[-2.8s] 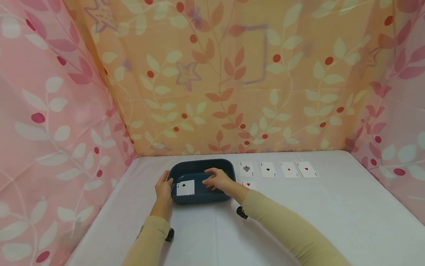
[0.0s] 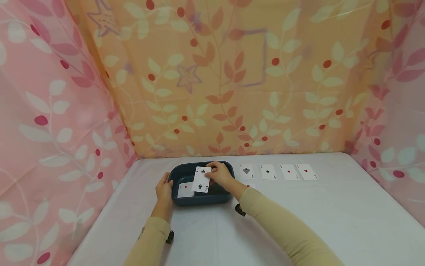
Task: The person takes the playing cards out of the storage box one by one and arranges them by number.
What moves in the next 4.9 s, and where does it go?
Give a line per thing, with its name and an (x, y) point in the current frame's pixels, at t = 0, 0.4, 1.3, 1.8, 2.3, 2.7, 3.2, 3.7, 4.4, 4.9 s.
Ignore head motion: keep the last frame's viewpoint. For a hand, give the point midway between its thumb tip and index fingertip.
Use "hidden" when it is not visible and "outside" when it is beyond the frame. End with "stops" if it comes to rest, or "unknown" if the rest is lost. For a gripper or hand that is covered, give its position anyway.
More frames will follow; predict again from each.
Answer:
two of clubs playing card: (201, 180) (215, 178) (229, 178) (238, 178) (247, 179) (251, 181) (259, 183) (267, 185) (274, 188) (275, 190)
right hand: (204, 171) (217, 169) (232, 168) (241, 169) (249, 171) (254, 173) (262, 174) (269, 176) (277, 178) (279, 181)

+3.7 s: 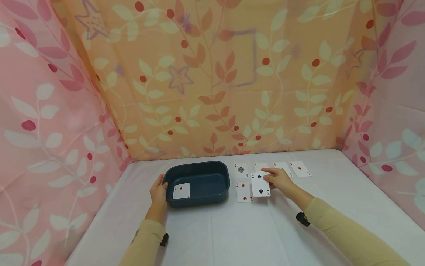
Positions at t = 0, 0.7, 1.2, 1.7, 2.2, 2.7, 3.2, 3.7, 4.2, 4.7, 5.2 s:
two of clubs playing card: (260, 184) (268, 186) (269, 188) stops
right hand: (263, 175) (271, 177) (272, 180) (275, 179) (254, 172) (235, 170) (214, 172) (192, 185) (184, 192) (181, 193) (183, 186)

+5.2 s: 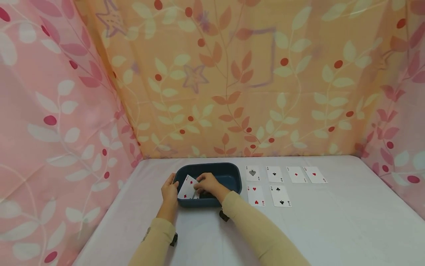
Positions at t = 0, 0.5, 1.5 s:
right hand: (193, 186) (199, 178) unknown

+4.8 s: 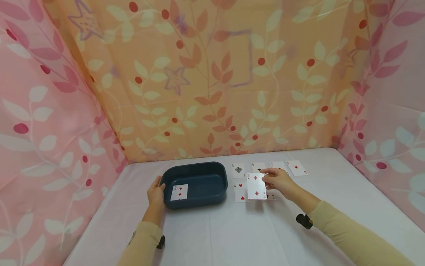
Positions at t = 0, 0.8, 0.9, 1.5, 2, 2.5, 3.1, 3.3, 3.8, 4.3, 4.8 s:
two of diamonds playing card: (256, 186) (269, 187) (271, 187) (280, 188) (286, 189) (290, 188) stops
right hand: (261, 176) (273, 177) (275, 177) (285, 178) (291, 178) (297, 179) (298, 181) (298, 181) (282, 174) (257, 170) (236, 171)

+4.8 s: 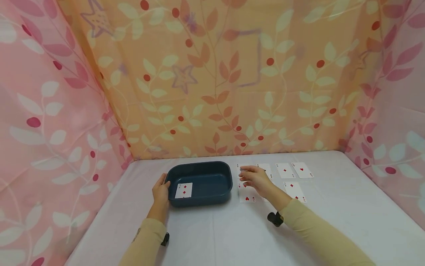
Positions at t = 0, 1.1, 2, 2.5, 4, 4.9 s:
right hand: (241, 171) (222, 171) (189, 186) (185, 193) (189, 181) unknown

